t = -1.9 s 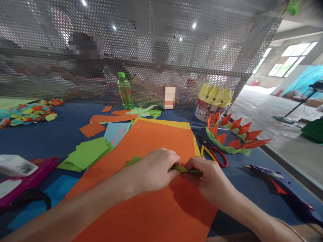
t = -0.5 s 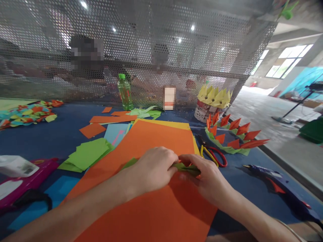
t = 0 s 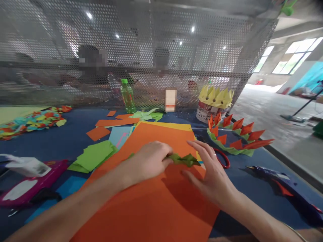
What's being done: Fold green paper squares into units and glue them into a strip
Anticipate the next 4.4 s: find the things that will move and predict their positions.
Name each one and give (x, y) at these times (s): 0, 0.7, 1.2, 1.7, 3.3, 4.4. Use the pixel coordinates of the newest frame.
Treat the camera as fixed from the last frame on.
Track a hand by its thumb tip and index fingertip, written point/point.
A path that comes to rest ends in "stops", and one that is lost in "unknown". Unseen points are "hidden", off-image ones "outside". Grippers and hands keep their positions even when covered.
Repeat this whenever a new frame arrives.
green folded paper strip: (171, 158) (171, 137) (163, 141) (159, 138) (161, 134) (163, 133)
left hand: (171, 161)/(167, 162) (175, 140)/(173, 135) (160, 135)/(158, 131) (149, 141)/(148, 135) (149, 137)/(147, 132) (124, 142)/(123, 136)
right hand: (187, 168)/(188, 145) (196, 159)/(191, 148) (185, 144)/(185, 135) (172, 140)/(172, 134) (167, 135)/(168, 130) (174, 164)/(169, 157)

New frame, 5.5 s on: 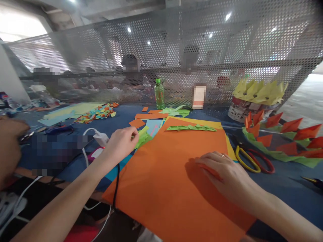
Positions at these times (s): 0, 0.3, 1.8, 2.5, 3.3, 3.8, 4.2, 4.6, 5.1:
green paper square: (142, 137) (164, 139) (193, 164) (193, 169) (192, 174) stops
left hand: (141, 138)/(138, 135) (151, 138)/(151, 142) (187, 174)/(193, 173) (188, 166)/(188, 164) (178, 169)/(182, 178) (180, 167)/(181, 179) (180, 167)/(182, 178) stops
right hand: (205, 168)/(194, 167) (212, 169)/(197, 165) (210, 177)/(200, 182) (204, 172)/(208, 178) (202, 176)/(204, 178) (203, 173)/(207, 179) stops

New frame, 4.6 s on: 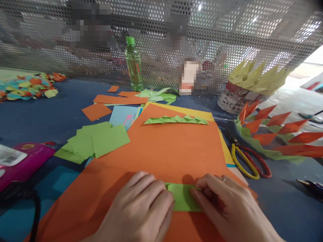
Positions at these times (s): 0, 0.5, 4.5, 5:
right hand: (197, 188)/(201, 197) (197, 188)/(202, 198) (196, 194)/(195, 178) (199, 199)/(190, 175)

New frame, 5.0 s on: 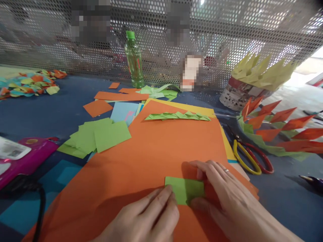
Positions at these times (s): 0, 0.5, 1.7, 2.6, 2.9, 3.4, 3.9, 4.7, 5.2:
left hand: (166, 220)/(176, 212) (163, 218)/(170, 217) (154, 214)/(166, 212) (173, 215)/(171, 221) (172, 215)/(171, 225) (172, 201)/(176, 199) (184, 228)/(193, 217) (192, 224)/(180, 217) (188, 235)/(184, 225)
right hand: (200, 194)/(191, 170) (208, 195)/(191, 168) (210, 195)/(192, 170) (209, 195)/(191, 173) (213, 195)/(191, 174) (211, 189)/(192, 178) (211, 187)/(201, 193) (203, 204)/(195, 218) (195, 208)/(203, 212)

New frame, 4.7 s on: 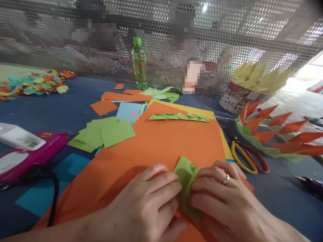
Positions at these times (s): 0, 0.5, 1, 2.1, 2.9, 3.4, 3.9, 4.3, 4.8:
green paper square: (187, 186) (184, 182) (183, 181) (184, 177) (186, 181) (186, 179) (186, 180) (188, 181) (189, 179)
left hand: (191, 211)/(180, 207) (187, 220)/(183, 214) (180, 213)/(181, 214) (187, 218)/(185, 210) (179, 208)/(181, 217) (192, 214)/(188, 209) (188, 213)/(187, 215) (191, 214)/(186, 211) (188, 214)/(190, 207)
right hand: (202, 197)/(194, 208) (194, 201)/(201, 205) (195, 191)/(203, 199) (195, 190)/(203, 199) (209, 190)/(201, 183) (198, 194)/(201, 185) (204, 193)/(201, 185) (215, 184)/(197, 168) (204, 202)/(191, 173)

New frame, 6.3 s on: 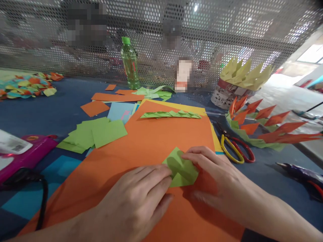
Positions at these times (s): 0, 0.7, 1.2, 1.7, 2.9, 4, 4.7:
green paper square: (180, 169) (179, 173) (178, 173) (178, 176) (177, 174) (176, 171) (178, 172)
left hand: (170, 188)/(174, 182) (167, 182)/(174, 174) (178, 202)/(179, 194) (178, 203)/(180, 197) (175, 204)/(178, 203) (185, 209)/(187, 194) (187, 212)/(184, 199)
right hand: (193, 187)/(182, 158) (196, 185)/(179, 169) (198, 178)/(190, 186) (198, 190)/(198, 193) (190, 178)/(194, 184) (190, 178)/(194, 182) (195, 175)/(196, 169)

